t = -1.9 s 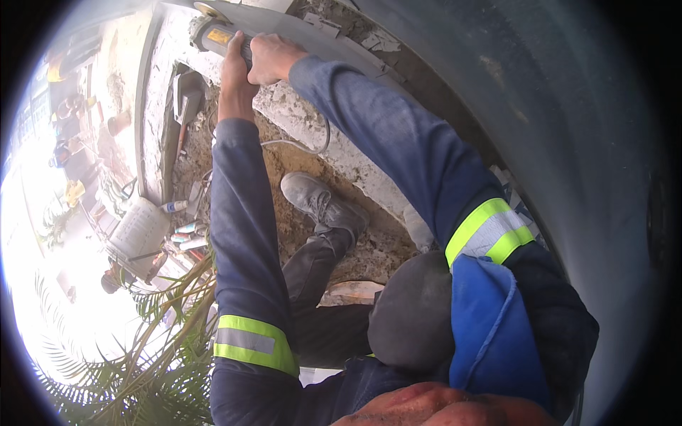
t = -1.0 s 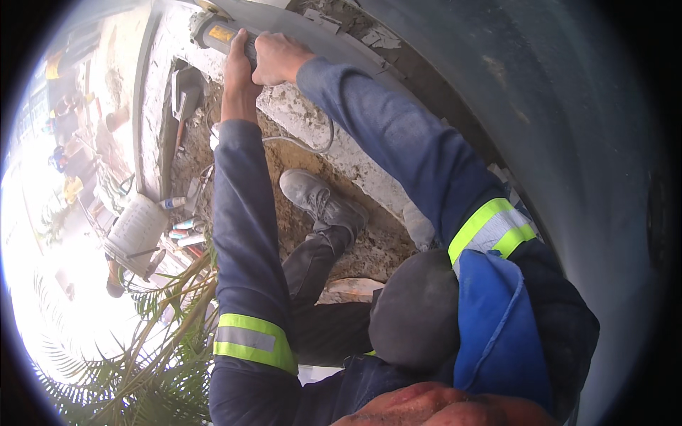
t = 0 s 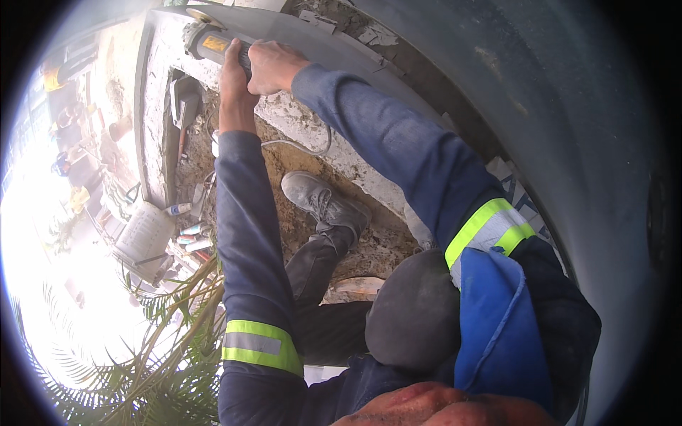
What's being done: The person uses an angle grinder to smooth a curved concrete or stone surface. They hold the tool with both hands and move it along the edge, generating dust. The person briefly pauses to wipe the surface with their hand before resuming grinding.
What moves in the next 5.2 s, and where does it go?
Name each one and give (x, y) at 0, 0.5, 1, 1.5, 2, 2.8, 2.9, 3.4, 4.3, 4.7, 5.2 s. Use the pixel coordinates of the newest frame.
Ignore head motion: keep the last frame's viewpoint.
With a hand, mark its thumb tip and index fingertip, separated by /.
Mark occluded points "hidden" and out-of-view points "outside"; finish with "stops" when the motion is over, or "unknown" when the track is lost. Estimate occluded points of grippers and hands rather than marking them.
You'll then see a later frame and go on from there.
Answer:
right hand: (259, 85)/(261, 67) (261, 82)/(261, 67) (264, 87)/(265, 71) (258, 84)/(261, 69) (269, 92)/(272, 72) (265, 90)/(266, 74) (271, 93)/(272, 76) (263, 87)/(265, 71) (273, 91)/(274, 78) (264, 86)/(268, 76) (275, 95)/(276, 78)

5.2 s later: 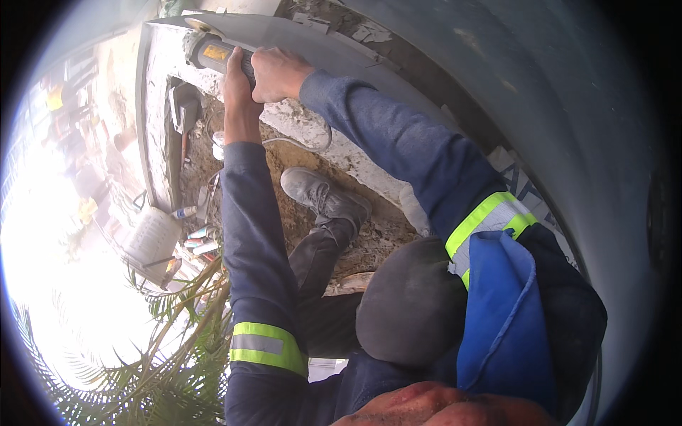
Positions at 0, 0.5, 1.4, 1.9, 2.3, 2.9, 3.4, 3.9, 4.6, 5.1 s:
left hand: (237, 51)/(248, 49) (234, 48)/(248, 47) (244, 52)/(254, 49) (236, 50)/(248, 48) (239, 50)/(254, 48) (247, 49)/(253, 49) (238, 47)/(247, 48) (252, 55)/(256, 58) (239, 49)/(249, 51) (250, 54)/(261, 54)
right hand: (265, 93)/(266, 78) (259, 91)/(260, 78) (273, 95)/(275, 82) (262, 89)/(266, 75) (266, 88)/(267, 72) (277, 86)/(279, 65) (265, 85)/(267, 69) (281, 97)/(284, 85) (262, 88)/(268, 75) (282, 97)/(284, 77)

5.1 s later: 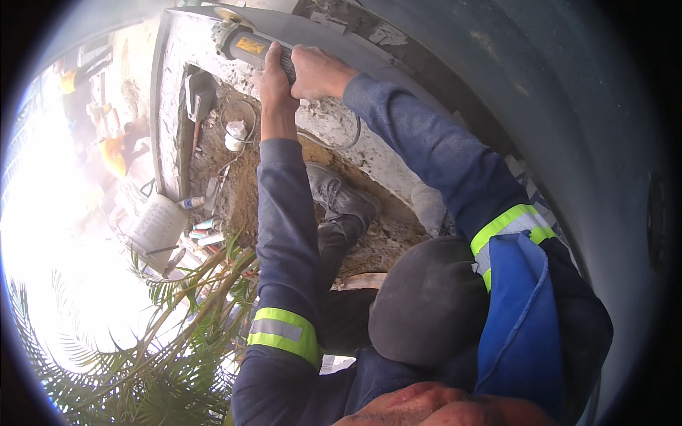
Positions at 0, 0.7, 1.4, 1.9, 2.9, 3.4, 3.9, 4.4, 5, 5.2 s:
right hand: (302, 88)/(304, 70) (290, 82)/(292, 68) (306, 93)/(308, 76) (287, 84)/(290, 70) (292, 85)/(295, 72) (288, 83)/(292, 72) (302, 92)/(305, 81) (283, 83)/(286, 70) (306, 95)/(307, 81) (295, 88)/(297, 73)

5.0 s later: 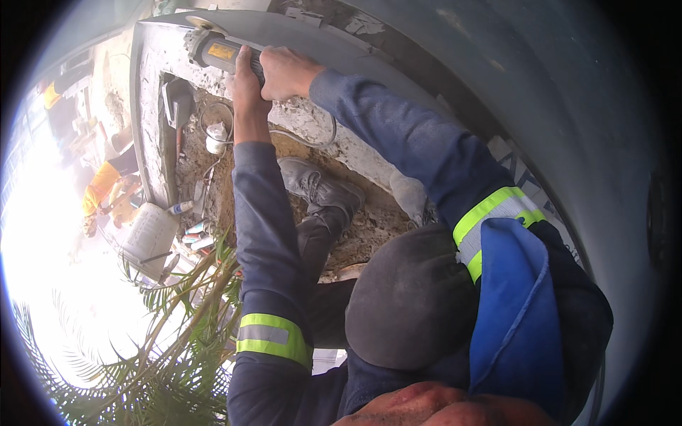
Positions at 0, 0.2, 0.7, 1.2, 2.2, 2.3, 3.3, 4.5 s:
left hand: (244, 48)/(252, 50) (237, 46)/(248, 50) (229, 43)/(243, 44) (242, 48)/(252, 49) (250, 52)/(258, 55) (249, 53)/(258, 56) (238, 46)/(251, 46) (234, 45)/(247, 47)
right hand: (274, 91)/(274, 78) (263, 86)/(264, 71) (254, 83)/(255, 71) (269, 90)/(271, 75) (278, 99)/(280, 85) (279, 99)/(280, 85) (265, 89)/(268, 76) (261, 85)/(266, 73)

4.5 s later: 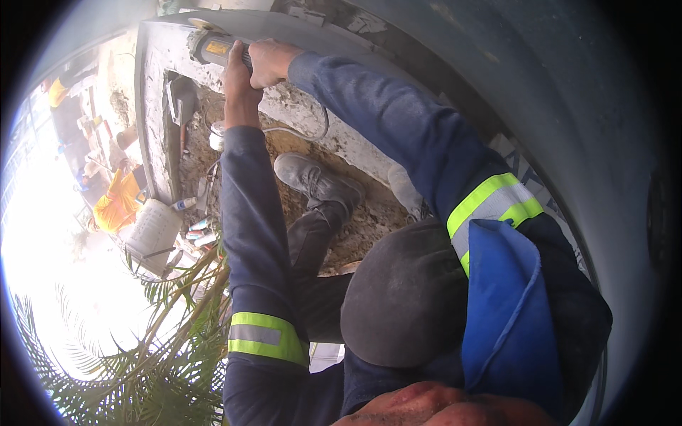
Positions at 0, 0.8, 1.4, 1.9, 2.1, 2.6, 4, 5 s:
gray corded angle grinder: (222, 50) (225, 53) (235, 55) (226, 54) (226, 53) (232, 55) (239, 58) (230, 53)
left hand: (235, 43)/(248, 45) (242, 46)/(252, 48) (252, 48)/(260, 49) (244, 47)/(254, 49) (241, 45)/(253, 48) (247, 47)/(260, 47) (258, 50)/(267, 52) (244, 46)/(256, 48)
right hand: (261, 82)/(265, 71) (265, 86)/(270, 71) (280, 91)/(282, 78) (270, 87)/(271, 74) (266, 85)/(270, 72) (276, 91)/(278, 79) (287, 94)/(290, 78) (270, 84)/(271, 72)

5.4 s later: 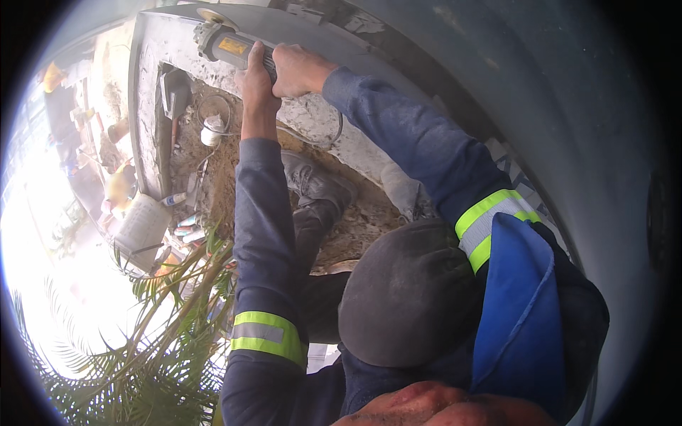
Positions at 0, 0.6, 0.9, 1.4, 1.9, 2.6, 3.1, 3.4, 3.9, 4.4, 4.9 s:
right hand: (284, 88)/(286, 72) (276, 84)/(279, 71) (270, 79)/(273, 67) (297, 91)/(297, 70) (278, 84)/(281, 71) (294, 94)/(295, 79) (278, 84)/(282, 74) (272, 81)/(274, 72) (297, 95)/(297, 79) (286, 86)/(289, 71) (281, 77)/(285, 60)

